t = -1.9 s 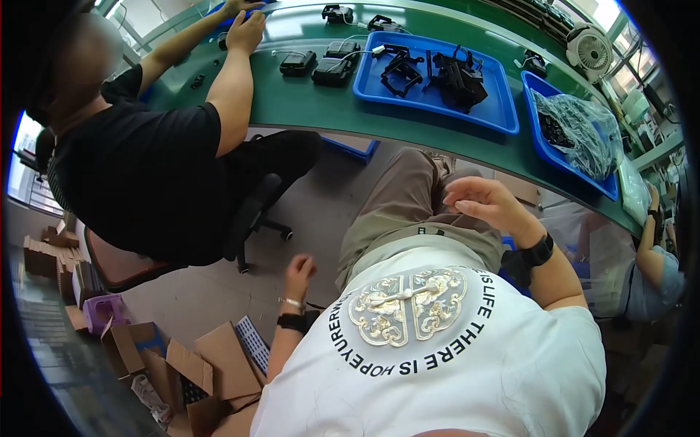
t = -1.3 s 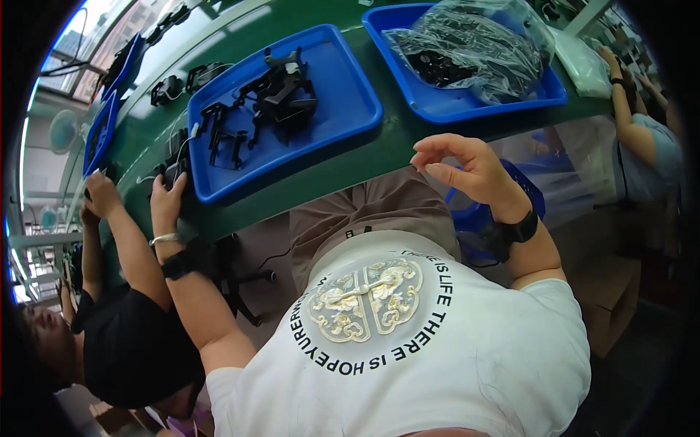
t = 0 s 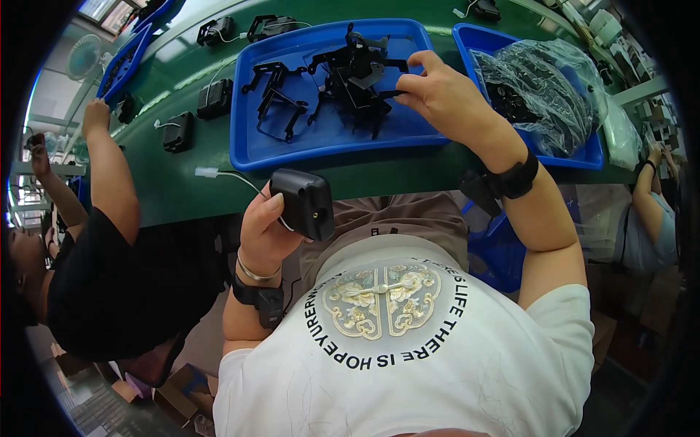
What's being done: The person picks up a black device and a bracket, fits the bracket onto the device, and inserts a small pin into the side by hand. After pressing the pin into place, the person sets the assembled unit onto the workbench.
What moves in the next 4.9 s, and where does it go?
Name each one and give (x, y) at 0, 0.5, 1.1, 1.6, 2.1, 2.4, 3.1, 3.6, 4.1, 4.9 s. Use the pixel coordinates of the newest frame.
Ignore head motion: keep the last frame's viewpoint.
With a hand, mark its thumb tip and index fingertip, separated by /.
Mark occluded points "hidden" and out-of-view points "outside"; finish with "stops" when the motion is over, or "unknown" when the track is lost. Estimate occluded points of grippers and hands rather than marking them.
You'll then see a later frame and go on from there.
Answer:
black device with white cable: (303, 203) (323, 175) (327, 177) (343, 177) (354, 169) (356, 165) (369, 181) (369, 202) (361, 207) (359, 205)
black metal bracket: (374, 103) (433, 153) (404, 197) (394, 194) (394, 180) (390, 188) (366, 214) (372, 235) stops
left hand: (274, 196)/(301, 178) (306, 166)/(319, 140) (312, 176)/(315, 146) (333, 178)/(336, 146) (339, 161)/(355, 140) (349, 169)/(345, 138) (353, 190)/(345, 144) (357, 214)/(356, 158) (358, 219)/(353, 163) (380, 224)/(355, 169)
right hand: (405, 99)/(405, 85) (416, 172)/(429, 133) (394, 219)/(395, 175) (388, 211)/(383, 158) (384, 199)/(386, 144) (381, 197)/(385, 143) (496, 127)/(497, 113) (500, 119)/(498, 106) (404, 211)/(402, 191) (390, 195)/(396, 196)

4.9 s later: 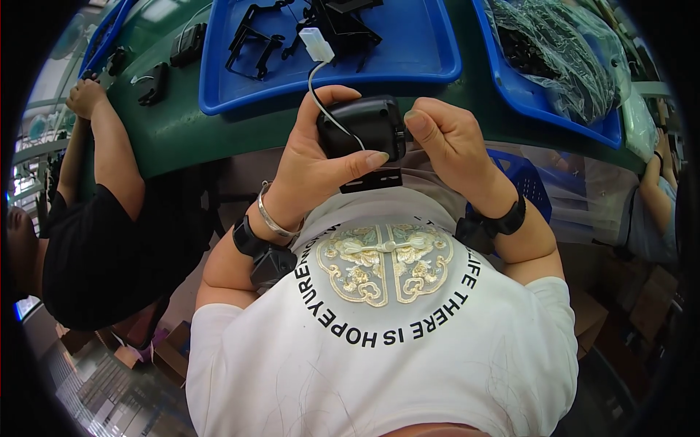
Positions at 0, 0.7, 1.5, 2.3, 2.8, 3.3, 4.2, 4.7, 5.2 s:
black device with white cable: (360, 130) (358, 127) (363, 123) (378, 130) (359, 110) (345, 102) stops
black metal bracket: (371, 180) (372, 175) (376, 172) (398, 172) (393, 140) (390, 120) (371, 137) (377, 131) (372, 135)
small black knob screw: (407, 133) (408, 130) hidden hidden (393, 91) (383, 88) (369, 83) (373, 79) hidden
left hand: (385, 161)/(355, 95) (380, 155)/(350, 90) (385, 152)/(354, 88) (392, 156)/(376, 103) (376, 133)/(356, 90) (362, 119)/(338, 86) (356, 116)/(333, 85) (359, 111)/(334, 82) (360, 110)/(334, 79)
right hand: (398, 127)/(405, 132) (407, 137)/(409, 127) (404, 123)/(413, 118) (397, 101)/(402, 104) (408, 142)/(400, 84) (401, 194)/(377, 112) (398, 157)/(387, 76) (386, 154)/(376, 90) (388, 126)/(378, 78)

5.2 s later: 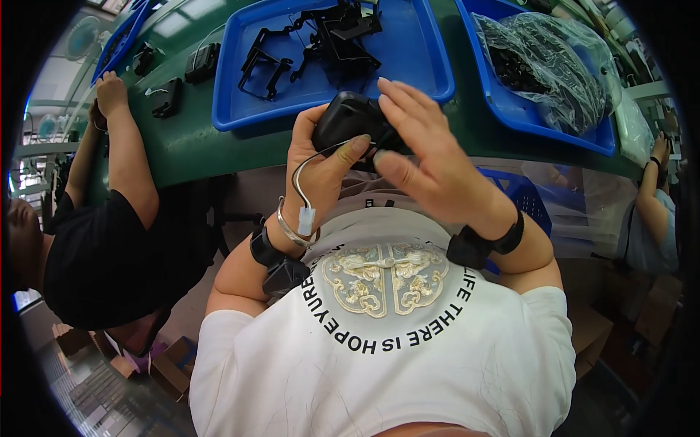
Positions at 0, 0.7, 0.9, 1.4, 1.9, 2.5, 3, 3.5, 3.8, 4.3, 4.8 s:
black device with white cable: (350, 125) (362, 155) (368, 155) (388, 167) (388, 161) (369, 174) (375, 151) (364, 143) (368, 145) stops
black metal bracket: (374, 158) (384, 198) (386, 198) (400, 217) (410, 205) (402, 179) (372, 109) (357, 101) (356, 116) (366, 119) (355, 124)
small black knob screw: hidden hidden hidden (409, 153) (388, 142) hidden hidden hidden hidden hidden hidden
small black knob screw: hidden hidden hidden hidden hidden hidden (510, 98) (403, 151) (406, 149) stops
left hand: (363, 135)/(339, 105) (375, 177)/(354, 134) (380, 179)/(360, 132) (394, 185)/(383, 131) (389, 190)/(389, 124) (354, 167)/(366, 131) (348, 148)/(345, 90) (342, 138)/(343, 101) (356, 143)/(358, 114) (370, 152)/(365, 120) (371, 158)/(354, 116)
right hand: (388, 151)/(379, 106) (394, 150)/(387, 122) (404, 150)/(393, 123) (416, 156)/(406, 112) (408, 178)/(402, 122) (515, 84)/(520, 73) (505, 111)/(507, 91) (408, 157)/(407, 138) (408, 155)/(412, 139) (408, 151)/(413, 143) (415, 151)/(414, 137)

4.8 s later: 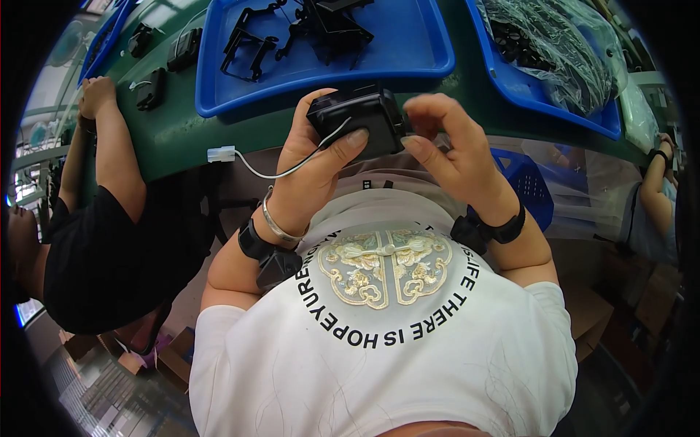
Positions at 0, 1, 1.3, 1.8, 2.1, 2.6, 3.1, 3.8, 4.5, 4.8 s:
black device with white cable: (364, 125) (366, 130) (374, 134) (372, 130) (350, 121) (360, 125) (365, 119) (367, 127) (371, 123) (364, 115)
black metal bracket: (345, 101) (347, 109) (359, 116) (334, 129) (313, 128) (326, 125) (333, 116) (339, 123) (331, 107) (339, 117)
small black knob screw: (407, 126) (406, 123) (405, 122) (405, 120) (378, 110) (391, 107) (396, 100) (402, 111) (394, 94) (395, 96)
left hand: (363, 136)/(343, 93) (366, 147)/(345, 100) (379, 156)/(361, 108) (375, 151)/(358, 106) (355, 135)/(337, 93) (368, 145)/(354, 109) (373, 139)/(355, 105) (376, 144)/(358, 112) (372, 135)/(365, 106) (375, 137)/(358, 107)
right hand: (412, 127)/(410, 113) (410, 123)/(407, 120) (399, 109)/(405, 127) (427, 105)/(395, 88) (406, 166)/(386, 95) (397, 128)/(392, 93) (397, 114)/(406, 101) (404, 112)/(399, 98) (401, 92)/(404, 98) (395, 100)/(394, 97)

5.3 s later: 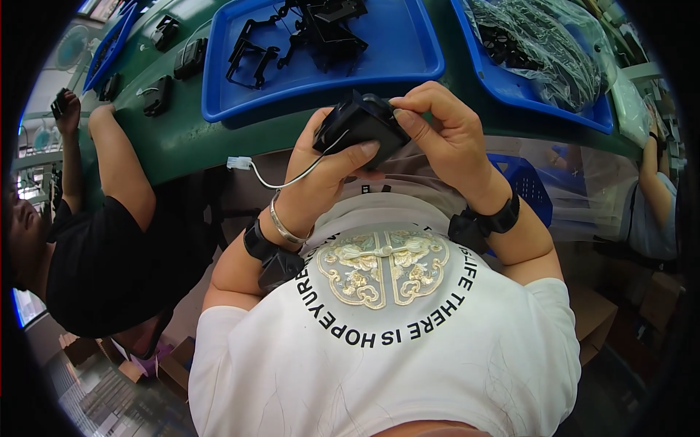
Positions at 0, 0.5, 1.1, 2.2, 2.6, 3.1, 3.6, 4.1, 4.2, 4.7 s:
black device with white cable: (367, 128) (376, 127) (358, 115) (373, 126) (374, 131) (369, 120) (393, 160) (388, 171) stops
black metal bracket: (336, 118) (351, 120) (321, 120) (333, 110) (337, 116) (333, 124) (358, 190) (351, 205) stops
small black knob screw: (393, 107) (404, 114) (386, 98) (390, 100) (393, 105) (399, 102) (396, 128) (387, 141) stops
left hand: (373, 145)/(360, 115) (380, 149)/(362, 115) (366, 131)/(345, 97) (372, 133)/(365, 107) (376, 141)/(371, 112) (388, 153)/(360, 99) (368, 188)/(376, 124) (376, 200)/(372, 152) (375, 200)/(370, 154) (375, 201)/(377, 161)
right hand: (399, 115)/(396, 108) (409, 109)/(417, 124) (406, 124)/(393, 95) (396, 105)/(394, 93) (399, 110)/(396, 99) (397, 125)/(395, 90) (408, 152)/(394, 111) (402, 166)/(383, 124) (405, 160)/(385, 122) (400, 149)/(389, 129)

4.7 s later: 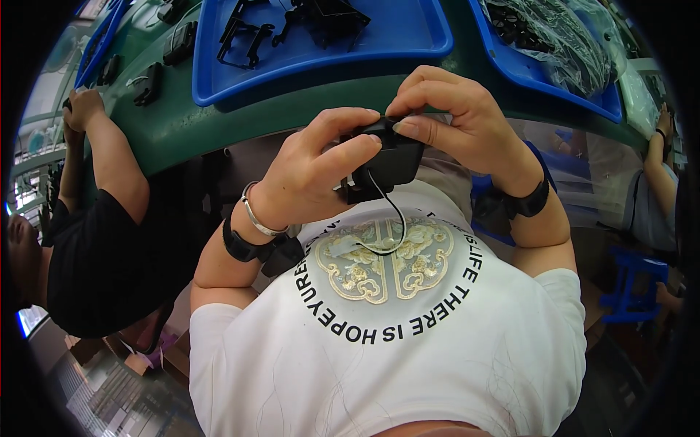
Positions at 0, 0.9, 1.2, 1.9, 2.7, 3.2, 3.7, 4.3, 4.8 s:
black device with white cable: (389, 157) (387, 162) (385, 159) (390, 167) (389, 188) (389, 175) (393, 181) (378, 183) (389, 114)
black metal bracket: (350, 191) (349, 189) (346, 189) (347, 190) (333, 193) (338, 188) (337, 186) (322, 157) (342, 111)
small black knob screw: (392, 122) (392, 125) (392, 126) (395, 131) (404, 149) (395, 139) (418, 138) (426, 41) (442, 29)
left hand: (376, 184)/(378, 143) (379, 196)/(376, 132) (375, 190)/(374, 130) (379, 200)/(383, 142) (366, 223)/(384, 144) (366, 210)/(385, 138) (366, 220)/(383, 142) (336, 235)/(358, 108) (354, 168)/(345, 48)
right hand: (403, 129)/(391, 108) (384, 122)/(408, 121) (395, 122)/(411, 114) (404, 132)/(395, 123) (417, 152)/(405, 144) (402, 138)/(398, 132) (425, 144)/(412, 134) (433, 38)/(441, 20) (429, 112)/(403, 100)

